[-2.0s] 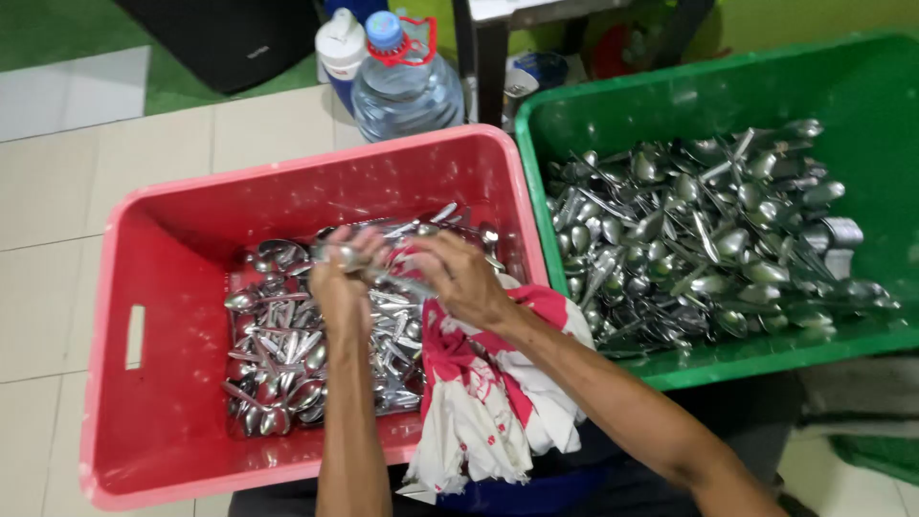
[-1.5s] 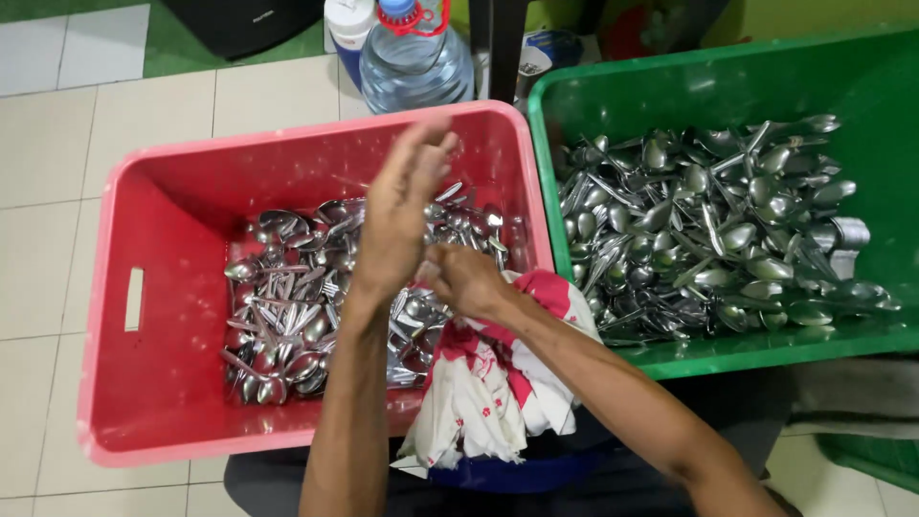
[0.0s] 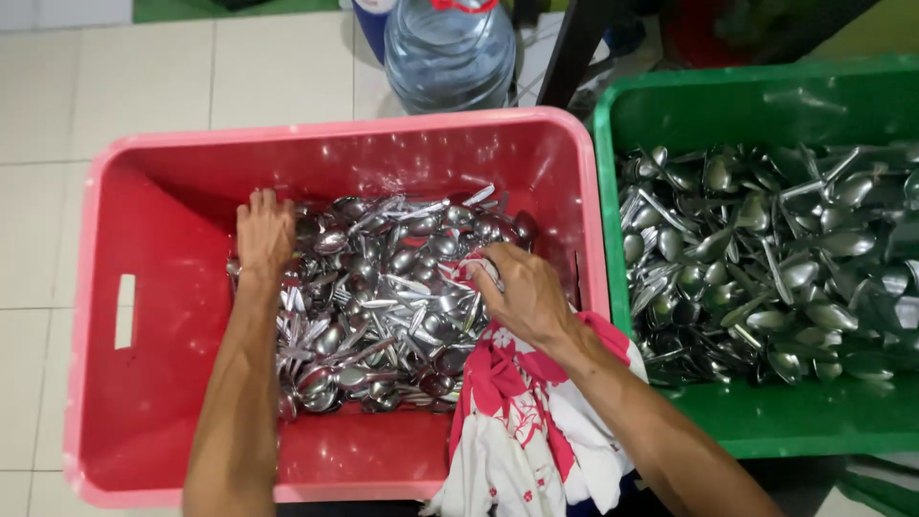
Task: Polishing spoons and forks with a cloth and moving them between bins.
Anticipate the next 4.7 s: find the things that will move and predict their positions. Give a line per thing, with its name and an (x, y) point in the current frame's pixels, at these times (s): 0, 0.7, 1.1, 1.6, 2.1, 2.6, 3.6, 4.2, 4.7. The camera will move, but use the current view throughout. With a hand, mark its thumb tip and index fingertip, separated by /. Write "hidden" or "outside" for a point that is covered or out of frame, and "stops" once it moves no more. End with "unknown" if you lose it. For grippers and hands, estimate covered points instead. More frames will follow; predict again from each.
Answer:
red and white floral cloth: (528, 402) (515, 401) (521, 399) (514, 392) (508, 389) (519, 364) (521, 387) (521, 422) (530, 462)
steel ladle: hidden (300, 230) (388, 249) (374, 263) (333, 264) (345, 275) (422, 315) (368, 292) (388, 282)
left hand: (285, 216)/(284, 210) (228, 248)/(201, 213) (343, 264)/(327, 227) (296, 273)/(290, 242) (248, 285)/(245, 267) (250, 293)/(252, 258) (359, 264)/(373, 253) (284, 261)/(299, 252) (318, 245)/(338, 257)
right hand: (473, 270)/(476, 259) (481, 251)/(474, 239) (427, 271)/(420, 238) (428, 277)/(415, 246) (476, 248)/(474, 211) (525, 205)/(517, 182) (457, 281)/(441, 281) (473, 370)/(477, 369) (494, 377)/(487, 329)

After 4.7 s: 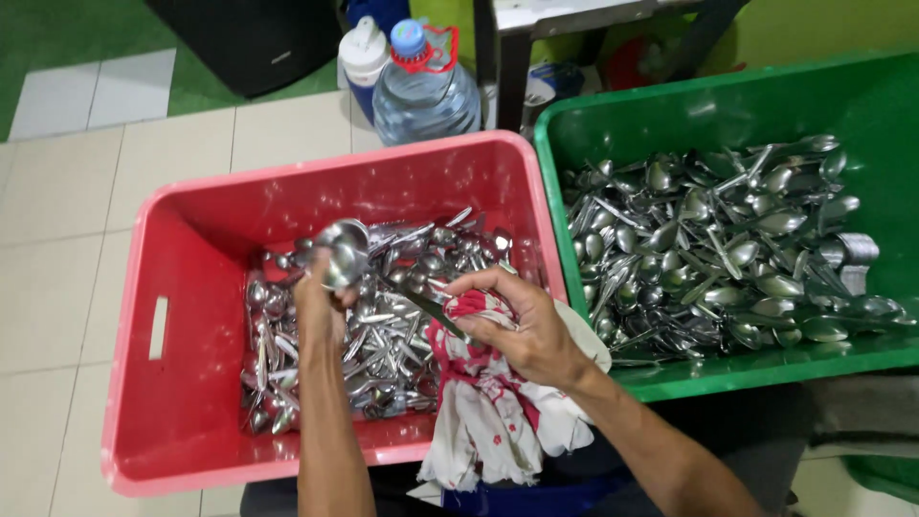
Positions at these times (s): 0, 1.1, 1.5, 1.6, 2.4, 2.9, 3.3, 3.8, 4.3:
red and white floral cloth: (491, 388) (507, 381) (507, 383) (502, 381) (497, 351) (494, 362) (501, 363) (500, 344) (504, 367)
steel ladle: (381, 280) (446, 288) (440, 293) (389, 268) (398, 270) (429, 267) (439, 268) (377, 264) (417, 313)
left hand: (319, 249)/(337, 261) (445, 308)/(460, 289) (442, 318)/(430, 287) (397, 302)/(392, 278) (406, 296)/(409, 277) (424, 300)/(435, 331) (429, 299)/(431, 329) (363, 295)/(378, 326) (417, 336)/(415, 348)
right hand: (457, 319)/(449, 281) (439, 249)/(430, 242) (445, 257)/(444, 255) (474, 270)/(471, 262) (489, 219)/(482, 198) (465, 229)/(446, 199) (462, 243)/(441, 220) (502, 206)/(495, 177) (430, 263)/(414, 244)

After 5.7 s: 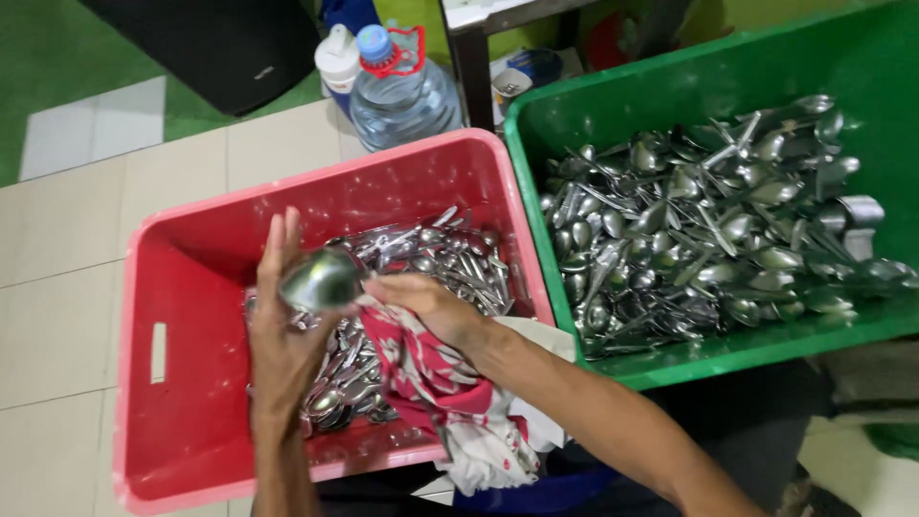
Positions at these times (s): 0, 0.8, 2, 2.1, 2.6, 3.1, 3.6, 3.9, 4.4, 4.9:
red and white floral cloth: (452, 388) (470, 402) (486, 347) (482, 354) (458, 406) (501, 372) (515, 362) (553, 377) (542, 327) (518, 346)
steel ladle: (352, 290) (269, 340) hidden hidden hidden hidden hidden hidden hidden hidden
left hand: (356, 298)/(273, 218) (175, 317)/(186, 321) (463, 377)/(470, 358) (452, 376)/(446, 334) (392, 393)/(416, 374) (432, 389)/(453, 353) (538, 389)/(521, 361) (565, 472)/(518, 376) (540, 422)/(507, 375) (479, 366)/(477, 360)
right hand: (368, 290)/(359, 311) (383, 334)/(372, 348) (468, 257)/(445, 229) (485, 255)/(478, 256) (496, 415)/(454, 348) (542, 264)/(496, 287) (515, 334)/(503, 321) (562, 370)/(545, 337) (517, 258)/(495, 254) (475, 256)/(476, 295)

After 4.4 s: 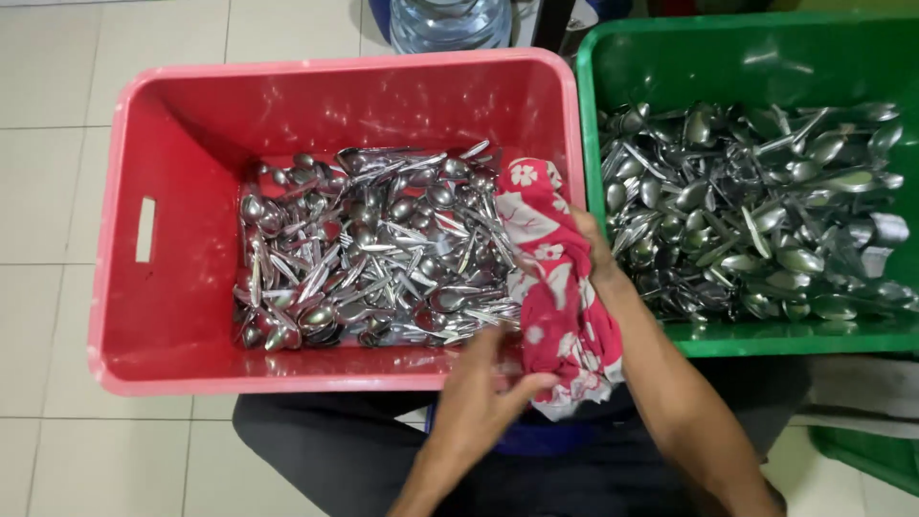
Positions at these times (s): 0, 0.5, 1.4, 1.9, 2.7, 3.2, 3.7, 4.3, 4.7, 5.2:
red and white floral cloth: (557, 287) (536, 301) (523, 321) (526, 322) (545, 291) (541, 309) (534, 321) (536, 328) (543, 331) (535, 332)
small bunch of steel spoons: hidden hidden hidden hidden (367, 200) (379, 195) (426, 215) (444, 211) stops
left hand: (558, 377)/(520, 328) (495, 315)/(485, 310) (336, 226)/(337, 228) (365, 266)/(363, 262) (369, 231)/(372, 234) (375, 230)/(381, 229) (412, 239)/(426, 256) (437, 230)/(443, 249) (434, 234)/(442, 250) (432, 237)/(442, 254)
right hand: (548, 213)/(522, 204) (508, 201)/(499, 243) (468, 255)/(470, 240) (449, 249)/(480, 210) (505, 150)/(509, 130) (479, 183)/(500, 140) (477, 189)/(476, 160) (459, 201)/(457, 187) (450, 210)/(446, 194) (466, 186)/(464, 174)

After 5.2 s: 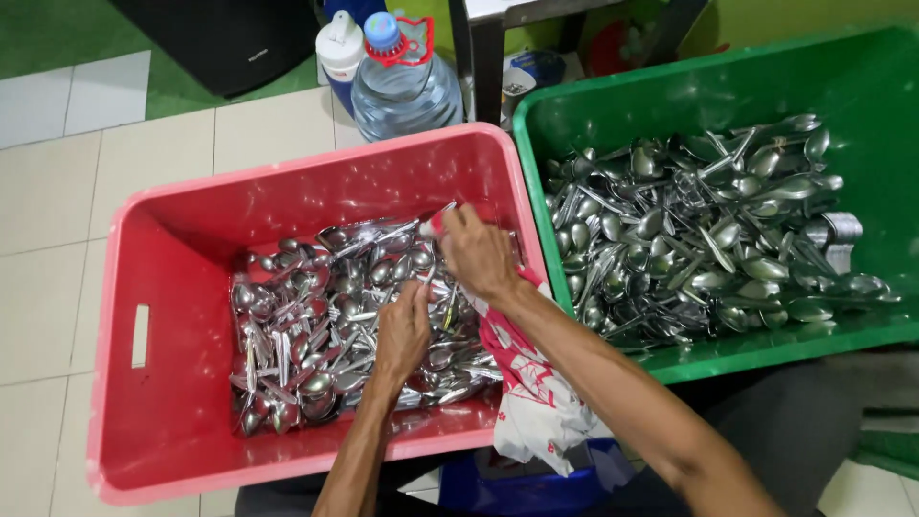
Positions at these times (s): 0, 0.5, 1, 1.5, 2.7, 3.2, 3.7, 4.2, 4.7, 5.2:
red and white floral cloth: (531, 371) (530, 354) (534, 364) (524, 341) (522, 362) (528, 374) (544, 384) (535, 379) (525, 355) (529, 366)
small bunch of steel spoons: (432, 269) (409, 259) (422, 262) (421, 261) (424, 266) (392, 287) (416, 275) (366, 277) (381, 279) (404, 285)
left hand: (421, 291)/(433, 306) (401, 285)/(417, 290) (410, 290)/(428, 304) (405, 290)/(419, 296) (382, 234)/(392, 225) (337, 236)/(362, 220) (391, 233)/(422, 219) (306, 243)/(334, 227) (393, 249)/(389, 209) (398, 242)/(429, 219)
right hand: (449, 240)/(446, 230) (462, 226)/(462, 198) (453, 236)/(436, 219) (468, 213)/(464, 204) (412, 287)/(426, 291) (427, 327)/(443, 339) (420, 279)/(404, 260) (418, 303)/(398, 291) (460, 238)/(451, 225) (446, 232)/(422, 208)

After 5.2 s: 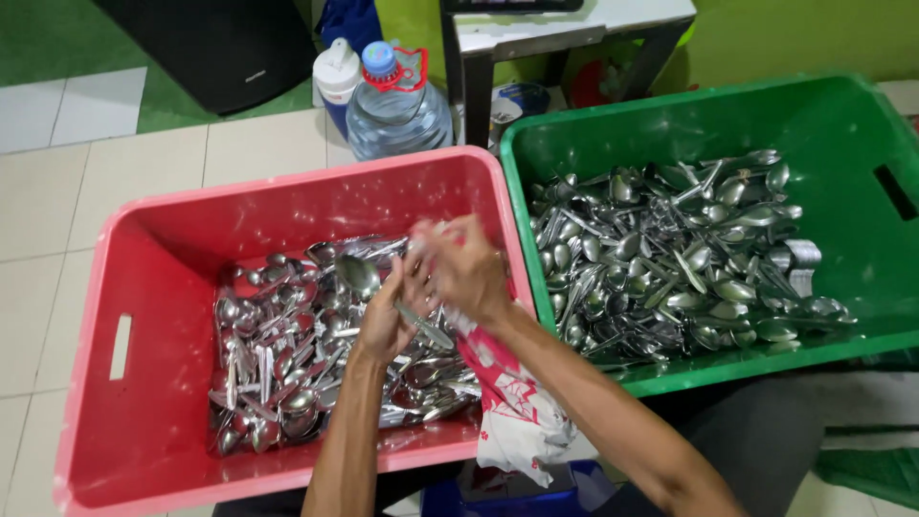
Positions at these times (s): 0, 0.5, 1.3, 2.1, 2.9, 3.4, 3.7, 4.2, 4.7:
red and white floral cloth: (514, 388) (510, 362) (519, 392) (515, 393) (529, 398) (516, 397) (509, 408) (506, 406) (505, 398)
small bunch of steel spoons: (395, 303) (407, 264) (425, 262) (442, 296) (380, 297) (357, 303) (373, 216) hidden hidden
left hand: (392, 260)/(423, 240) (431, 271)/(425, 271) (429, 283)/(443, 287) (430, 268)/(416, 240) (312, 257)/(340, 259) (297, 274)/(297, 275) (299, 225)/(322, 214) (313, 287)/(308, 281) (316, 309)/(316, 309)
right hand: (438, 253)/(417, 229) (466, 238)/(462, 231) (434, 265)/(425, 251) (416, 275)/(419, 286) (411, 319)/(395, 299) (408, 328)/(426, 315) (421, 335)/(429, 325) (422, 330)/(434, 317) (425, 327)/(433, 316)

